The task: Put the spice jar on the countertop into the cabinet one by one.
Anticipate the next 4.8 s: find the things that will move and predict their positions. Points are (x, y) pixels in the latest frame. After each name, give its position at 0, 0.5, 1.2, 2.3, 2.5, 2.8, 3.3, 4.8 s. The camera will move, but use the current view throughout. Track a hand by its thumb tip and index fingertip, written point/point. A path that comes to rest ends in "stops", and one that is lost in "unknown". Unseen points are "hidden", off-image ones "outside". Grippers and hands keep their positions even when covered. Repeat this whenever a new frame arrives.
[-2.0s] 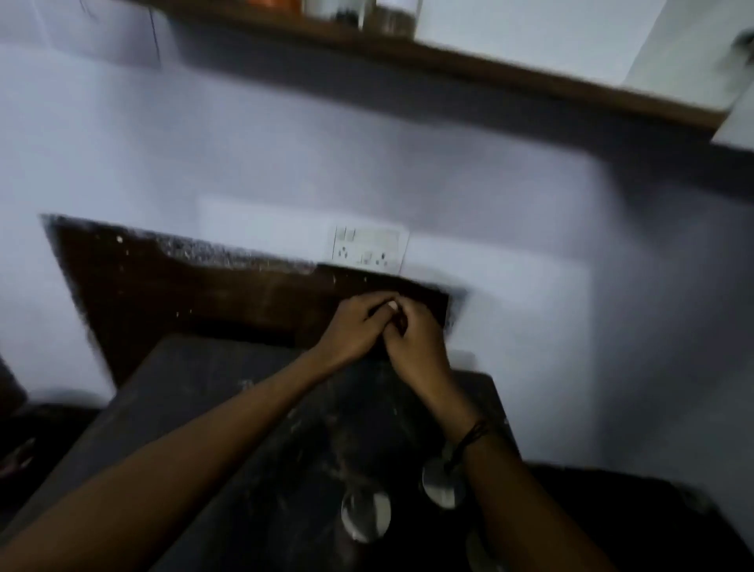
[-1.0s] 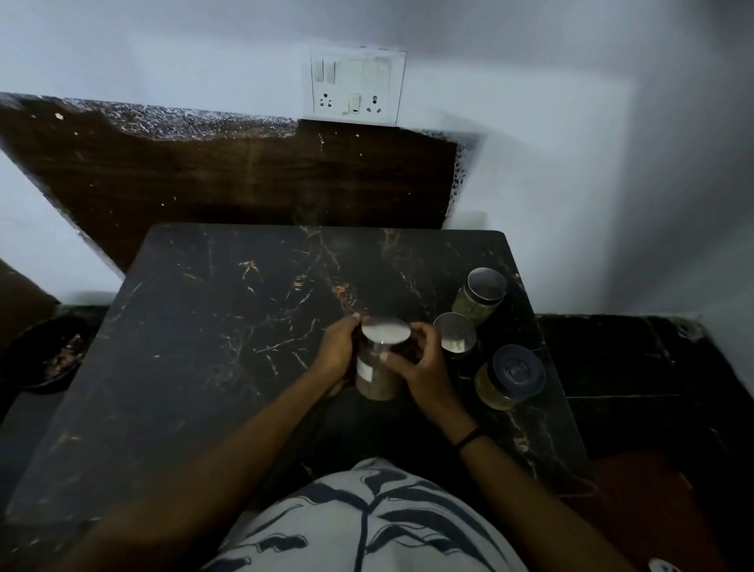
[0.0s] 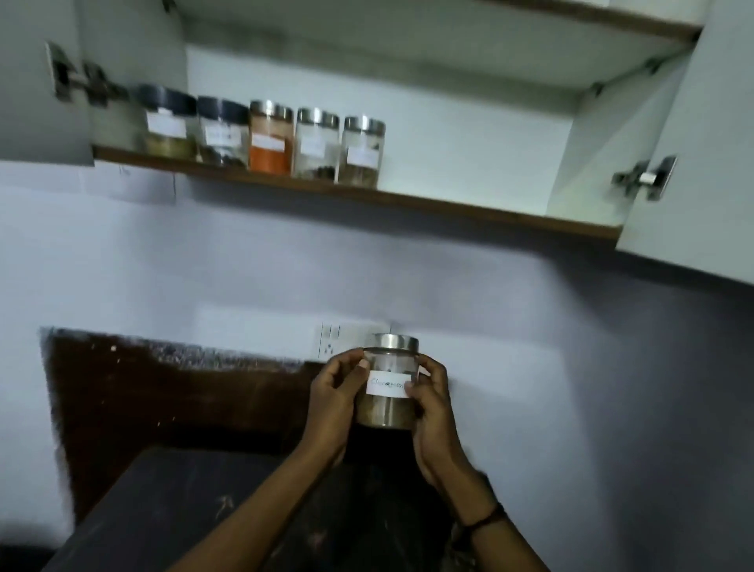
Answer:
steel-lidded jar of brown spice: (389, 381) (414, 169) (421, 156) hidden hidden hidden hidden (418, 161)
steel-lidded jar of black pepper: outside outside outside outside outside outside outside (440, 335)
left hand: (366, 367)/(368, 358) (388, 166)/(396, 157) (407, 164)/(406, 165) (429, 451)/(442, 443) (442, 552)/(449, 551) outside/(448, 571) (409, 536)/(411, 561) (413, 302)/(411, 321)
right hand: (407, 389)/(405, 362) (425, 194)/(442, 176) (428, 178)/(430, 168) (430, 463)/(430, 439) outside/(443, 546) outside (458, 564)/(467, 539) (457, 336)/(463, 326)

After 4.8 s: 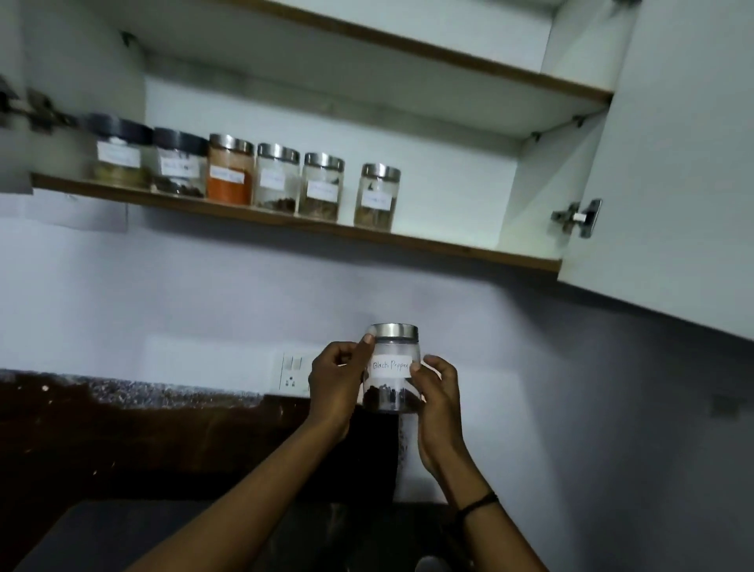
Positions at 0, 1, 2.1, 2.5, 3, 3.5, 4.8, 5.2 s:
steel-lidded jar of black pepper: (392, 368) (428, 198) (422, 204) stops
gray-lidded jar of coriander powder: outside outside outside outside outside outside (441, 370) (468, 268)
left hand: (368, 334)/(368, 352) (413, 214)/(418, 201) (448, 410)/(462, 402) outside outside outside (417, 340)/(414, 352) (441, 265)/(444, 252)
right hand: (413, 367)/(418, 356) (441, 228)/(438, 216) (446, 420)/(448, 398) outside outside outside (460, 388)/(466, 361) (488, 288)/(491, 279)

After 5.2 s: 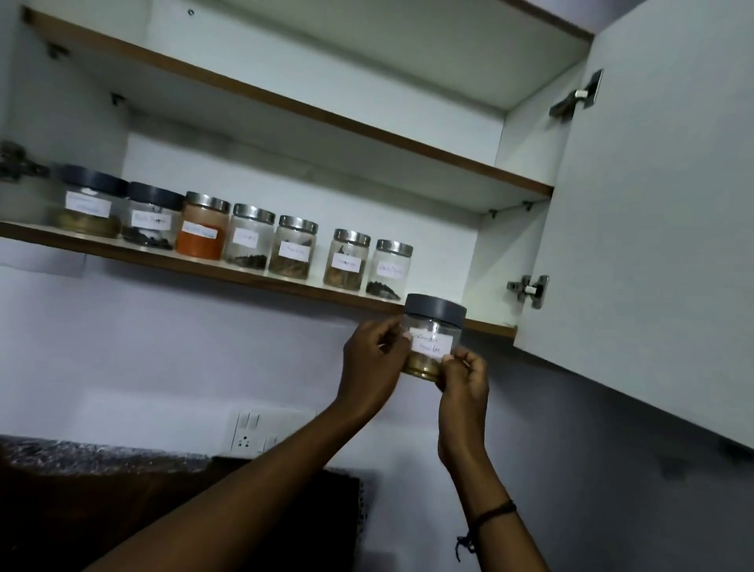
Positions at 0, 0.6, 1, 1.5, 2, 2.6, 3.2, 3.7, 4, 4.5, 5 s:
gray-lidded jar of coriander powder: (429, 337) (438, 280) (431, 280) stops
steel-lidded jar of green fennel: hidden hidden hidden hidden outside outside outside (392, 560) (431, 393) (480, 286) (479, 288)
left hand: (403, 334)/(406, 321) (437, 292)/(429, 283) (425, 293)/(420, 290) (410, 368)/(418, 360) outside outside outside (367, 512)/(369, 535) (400, 369)/(410, 383) (460, 283)/(464, 267) (475, 303)/(468, 297)
right hand: (447, 357)/(451, 348) (442, 293)/(445, 293) (436, 298)/(439, 294) (430, 378)/(426, 368) outside outside outside (405, 552)/(414, 536) (443, 400)/(462, 371) (486, 295)/(498, 284) (480, 301)/(487, 294)

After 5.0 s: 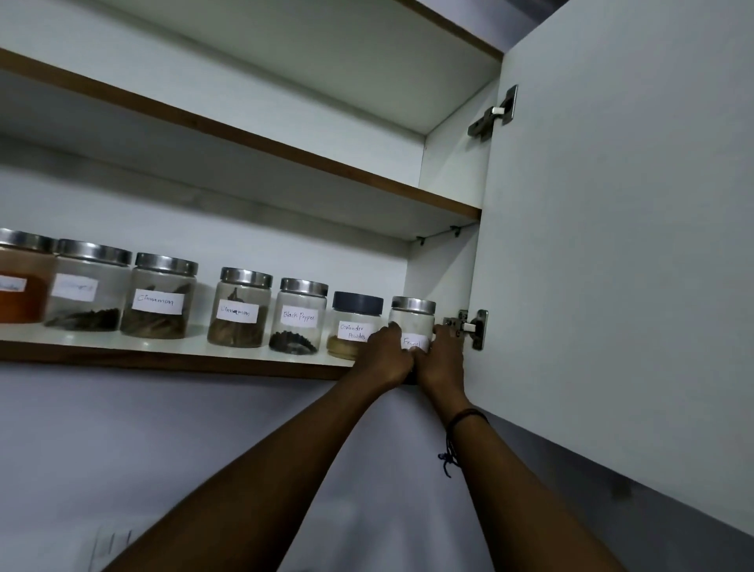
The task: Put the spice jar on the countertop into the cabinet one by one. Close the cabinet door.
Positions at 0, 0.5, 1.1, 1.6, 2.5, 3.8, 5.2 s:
wooden cabinet door with white inner face: (630, 242) (630, 242) (630, 242) outside (423, 118) (326, 175) hidden
left hand: (408, 352)/(399, 344) (441, 317)/(438, 313) outside outside (308, 160)/(286, 46) (92, 202)/(120, 184) unknown
right hand: (414, 347)/(422, 337) (424, 342)/(414, 327) outside outside (251, 241)/(311, 96) (94, 243)/(105, 199) unknown

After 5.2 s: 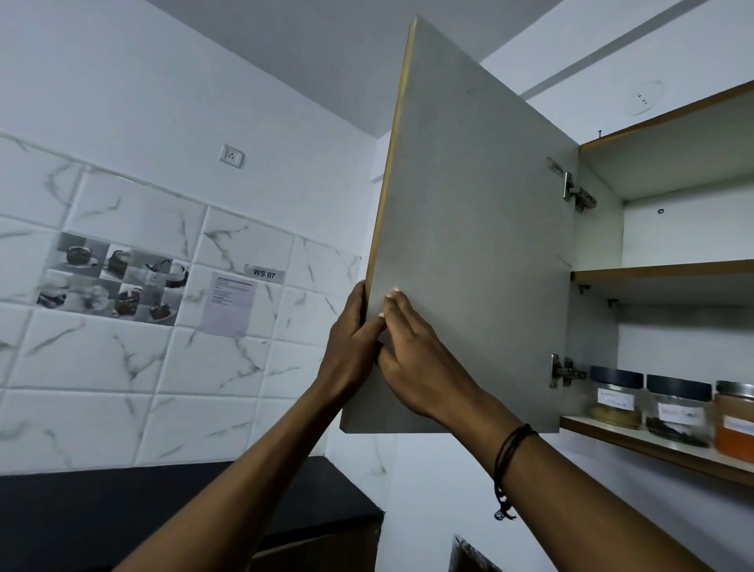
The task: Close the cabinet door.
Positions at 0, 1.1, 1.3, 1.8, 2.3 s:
wooden cabinet door with white inner face: (471, 254) (744, 270) (721, 283) (709, 293) (709, 295)
left hand: (383, 317)/(392, 283) outside outside outside outside
right hand: (380, 339)/(386, 291) outside outside outside outside

